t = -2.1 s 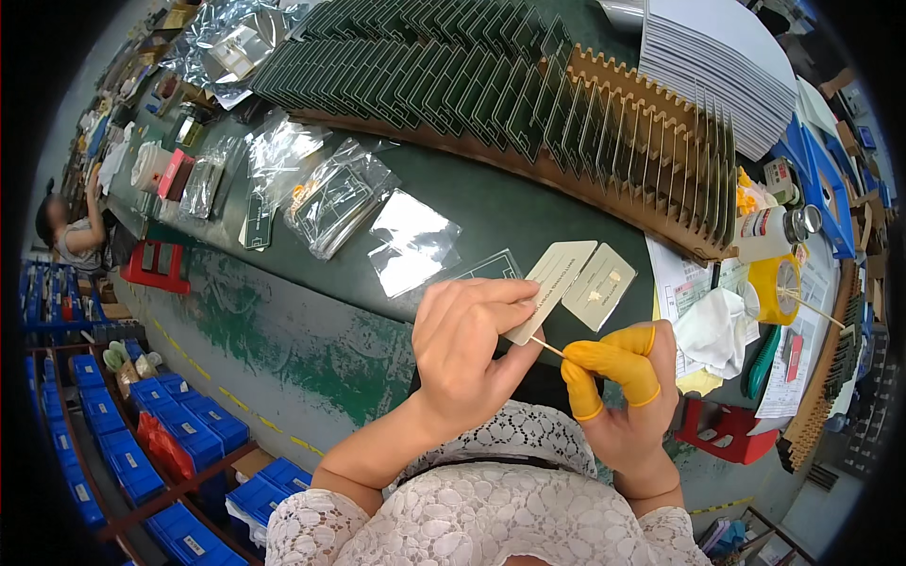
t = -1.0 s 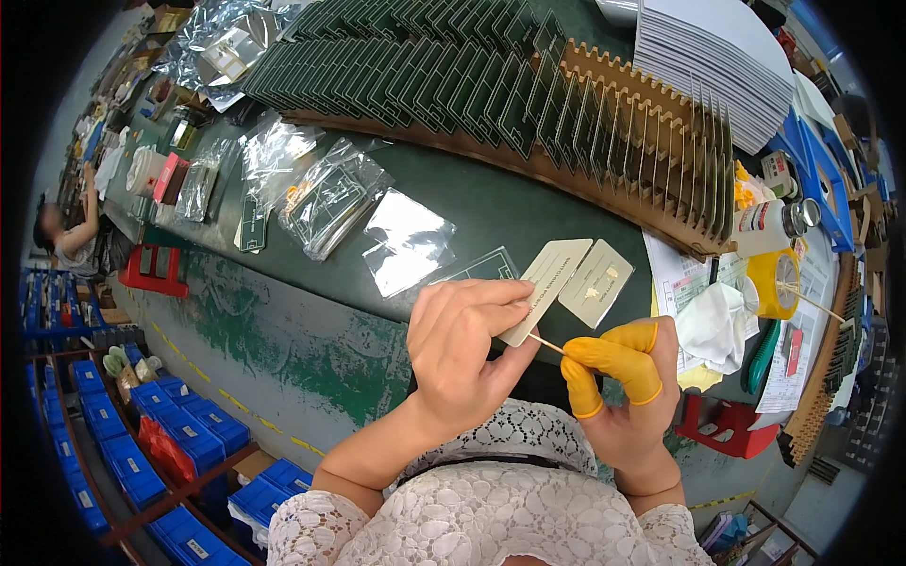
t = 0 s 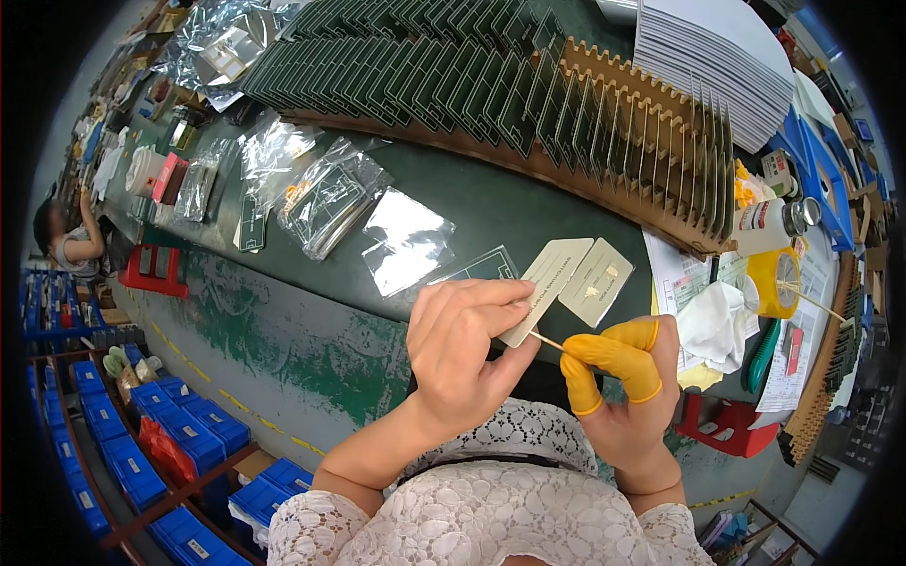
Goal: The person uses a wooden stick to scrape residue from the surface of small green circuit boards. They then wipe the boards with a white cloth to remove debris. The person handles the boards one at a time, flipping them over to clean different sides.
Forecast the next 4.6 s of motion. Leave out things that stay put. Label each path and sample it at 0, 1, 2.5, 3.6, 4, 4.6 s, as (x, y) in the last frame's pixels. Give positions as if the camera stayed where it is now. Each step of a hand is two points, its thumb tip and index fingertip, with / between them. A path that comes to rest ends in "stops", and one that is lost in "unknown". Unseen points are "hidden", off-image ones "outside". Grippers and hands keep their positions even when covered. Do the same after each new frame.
small green and cream board: (545, 290) (543, 292) (559, 322) (476, 294) (494, 287) (484, 276)
thin wooden stick: (552, 344) (565, 322) hidden (613, 300) (619, 310) (610, 307)
left hand: (525, 317)/(518, 311) (524, 318)/(516, 311) (536, 334)/(512, 326) (475, 292)/(468, 261) (493, 298)/(468, 286) (476, 288)/(464, 280)
right hand: (564, 365)/(578, 340) (570, 351)/(590, 326) (606, 300)/(635, 279) (621, 325)/(638, 311) (620, 328)/(644, 314) (618, 332)/(630, 311)

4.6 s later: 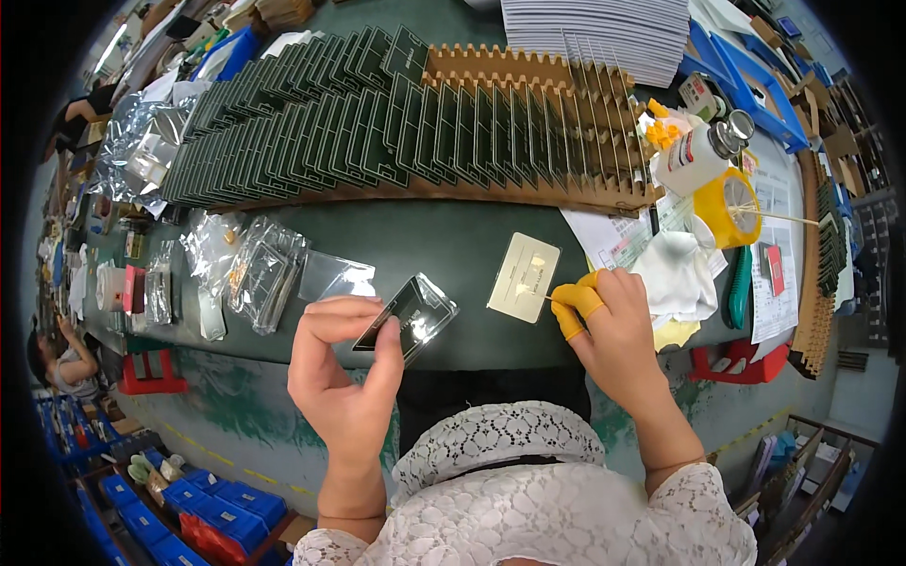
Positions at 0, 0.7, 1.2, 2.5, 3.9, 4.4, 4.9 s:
small green and cream board: (392, 314) (424, 308) (438, 313) stops
thin wooden stick: (548, 297) (546, 299) (501, 347) (484, 334) (482, 336) stops
left hand: (391, 326)/(371, 325) (423, 325)/(408, 320) (430, 326)/(427, 321) (434, 335)/(433, 326) stops
right hand: (566, 319)/(568, 295) (565, 316)/(570, 301) (514, 365)/(522, 341) (502, 352)/(508, 329) (501, 354)/(504, 332) stops

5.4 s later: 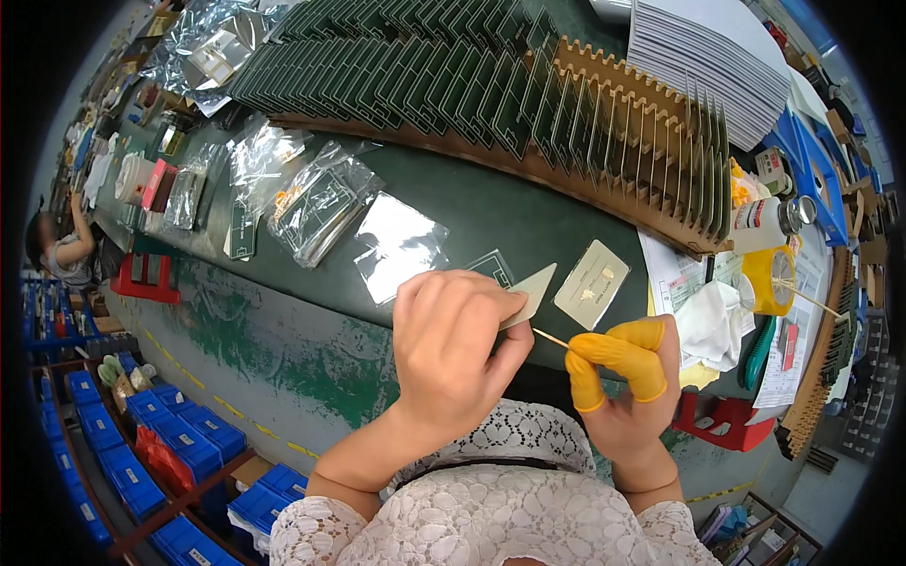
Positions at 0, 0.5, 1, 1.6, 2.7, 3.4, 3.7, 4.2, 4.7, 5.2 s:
small green and cream board: (524, 299) (526, 308) (524, 308) hidden (521, 310) (456, 273) (466, 287) (467, 294) (469, 279) (471, 279)
thin wooden stick: (555, 340) (550, 367) (539, 358) (546, 351) (544, 350) (641, 295) (638, 306) (634, 314) (615, 309) (602, 304)
right hand: (565, 361)/(583, 340) (557, 383)/(572, 367) (552, 375)/(566, 358) (554, 374)/(570, 353) (547, 371)/(571, 350) (648, 326)/(660, 314) (641, 327)/(649, 316) (642, 334)/(655, 327) (625, 326)/(641, 317) (620, 323)/(633, 311)

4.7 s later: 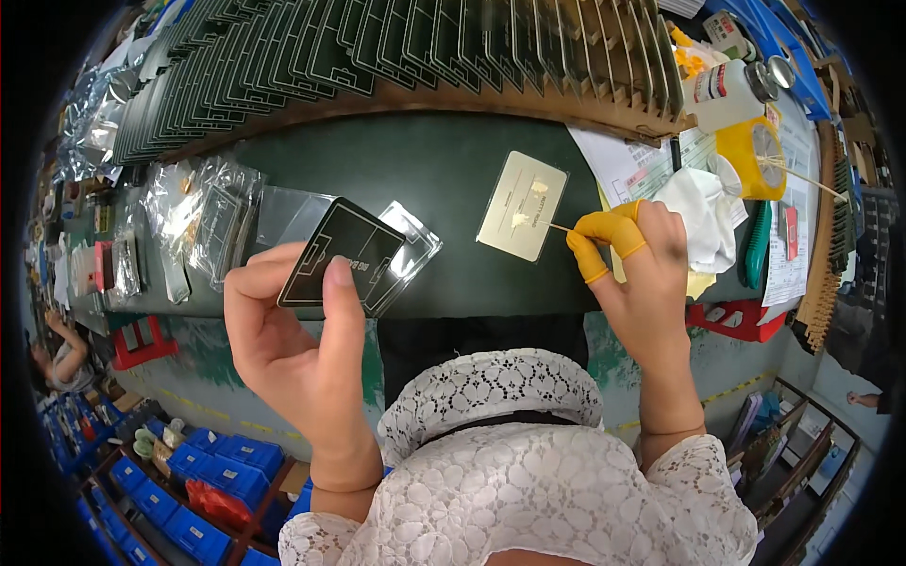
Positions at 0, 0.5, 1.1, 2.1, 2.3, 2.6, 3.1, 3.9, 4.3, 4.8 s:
small green and cream board: (343, 258) (350, 255) (423, 250) (426, 255) (428, 256) (427, 256) (428, 256) (424, 262) stops
thin wooden stick: (562, 229) (544, 227) (484, 299) (470, 293) (472, 294) (469, 299) (464, 307) (476, 291) (479, 284) (476, 294)
left hand: (338, 263)/(305, 273) (355, 264)/(320, 266) (417, 263)/(403, 268) (433, 280)/(408, 275) (435, 281)/(410, 276) (435, 282)/(409, 277) (435, 282)/(410, 278) (420, 274)/(410, 282) (416, 277)/(409, 283) unknown
right hand: (581, 246)/(596, 232) (573, 245)/(583, 228) (500, 320)/(523, 291) (493, 315)/(514, 289) (494, 316)/(515, 289) (490, 320)/(511, 295) (487, 328)/(510, 301) (493, 319)/(523, 289) (498, 310)/(527, 284) (492, 322)/(519, 292)

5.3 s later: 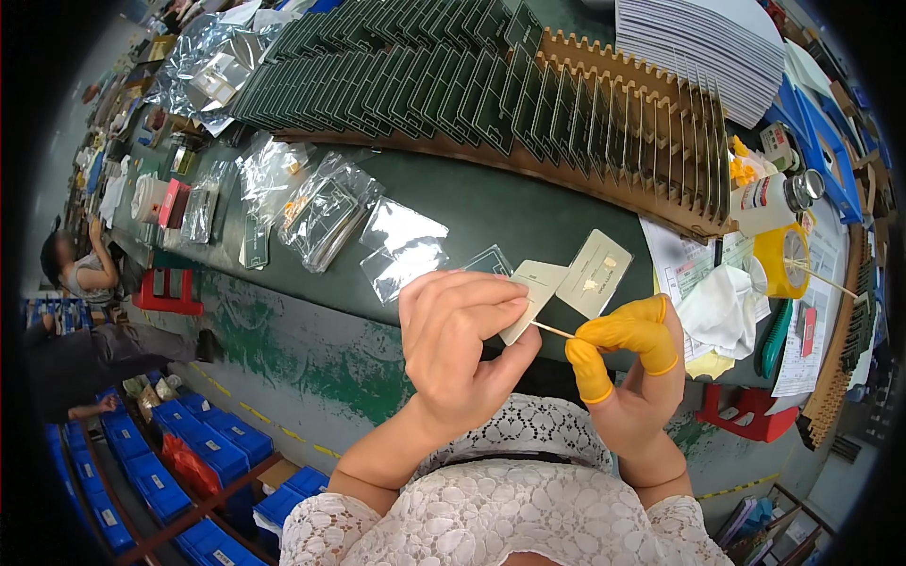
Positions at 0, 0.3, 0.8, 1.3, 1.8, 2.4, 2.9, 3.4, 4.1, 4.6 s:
small green and cream board: (527, 299) (527, 298) (526, 297) (525, 296) (526, 298) (526, 298) (527, 299) (525, 300) (506, 298) (506, 299)
thin wooden stick: (553, 330) (561, 327) (564, 327) (563, 329) (558, 327) (560, 326) (562, 326) (559, 329) (612, 296) (610, 293)
left hand: (523, 315)/(518, 306) (519, 315)/(519, 306) (520, 316)/(518, 307) (517, 315)/(516, 307) (511, 310)/(516, 308) (520, 318)/(517, 308) (520, 318)/(517, 309) (518, 318)/(515, 309) (503, 303)/(499, 302) (502, 305)/(500, 303)

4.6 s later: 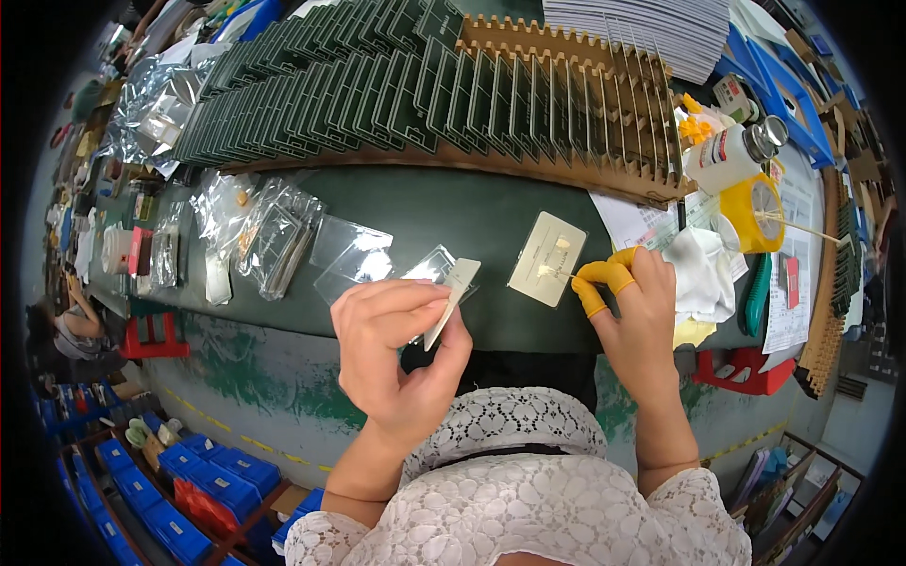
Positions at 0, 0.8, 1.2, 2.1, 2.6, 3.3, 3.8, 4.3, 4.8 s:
small green and cream board: (449, 301) (469, 306) hidden hidden (470, 305) hidden hidden (470, 307) (467, 310)
thin wooden stick: (569, 276) (524, 323) (518, 319) (519, 320) (514, 325) (516, 319) (524, 305) (523, 310) (542, 291)
left hand: (449, 308)/(438, 307) (468, 322)/(455, 321) unknown
right hand: (582, 291)/(594, 275) (536, 344)/(559, 318) (534, 339)/(557, 315) (535, 343)/(558, 316) (527, 350)/(551, 323) (533, 341)/(555, 316) (538, 335)/(560, 310) (538, 331)/(562, 308) (547, 312)/(572, 292)

